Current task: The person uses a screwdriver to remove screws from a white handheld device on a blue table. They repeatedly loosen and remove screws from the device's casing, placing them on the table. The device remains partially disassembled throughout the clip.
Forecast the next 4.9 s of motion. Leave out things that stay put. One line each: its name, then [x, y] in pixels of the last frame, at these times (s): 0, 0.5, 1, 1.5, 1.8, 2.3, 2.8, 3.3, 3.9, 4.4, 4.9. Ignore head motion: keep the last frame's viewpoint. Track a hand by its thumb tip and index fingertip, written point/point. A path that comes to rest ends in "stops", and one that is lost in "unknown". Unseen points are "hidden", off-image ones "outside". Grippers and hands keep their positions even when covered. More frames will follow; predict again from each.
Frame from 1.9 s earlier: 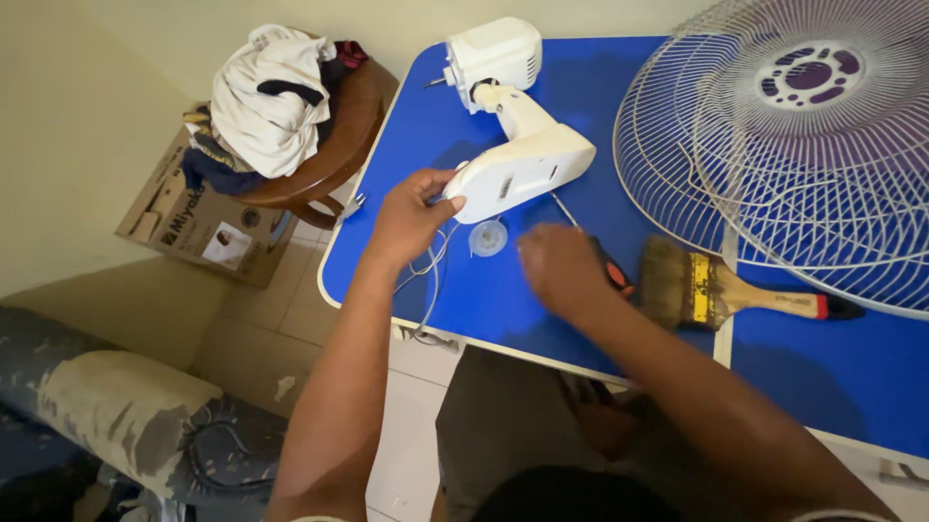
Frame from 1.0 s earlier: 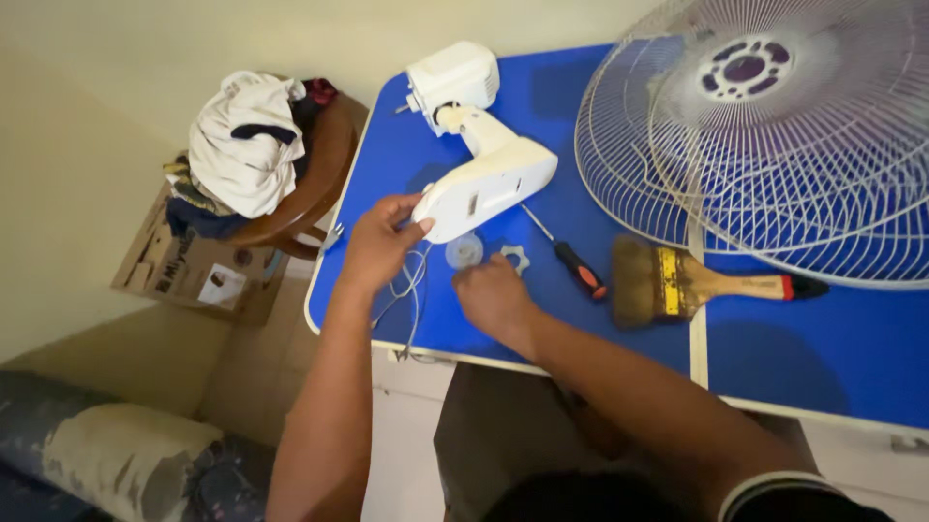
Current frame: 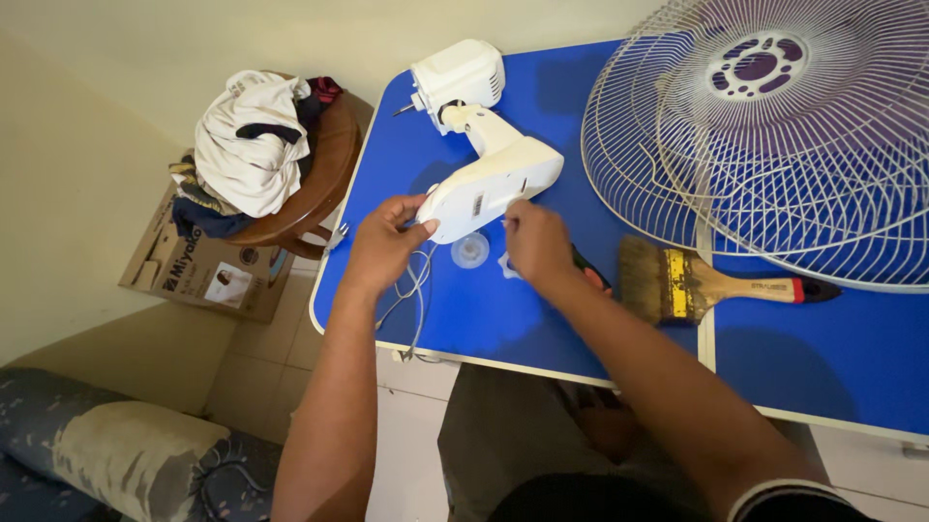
screwdriver with red and black handle: [579, 260] [579, 260] [579, 260] [579, 260] [579, 260] [568, 251] [556, 243] [569, 245] [564, 259] stops
right hand: [507, 220]/[509, 221] [509, 210]/[512, 208] [501, 213]/[510, 211] [503, 211]/[507, 215] [504, 212]/[507, 215] [516, 206]/[522, 206] [564, 256]/[578, 257] [561, 259]/[577, 251] [557, 269]/[565, 259] [549, 273]/[558, 262] [547, 277]/[555, 264]

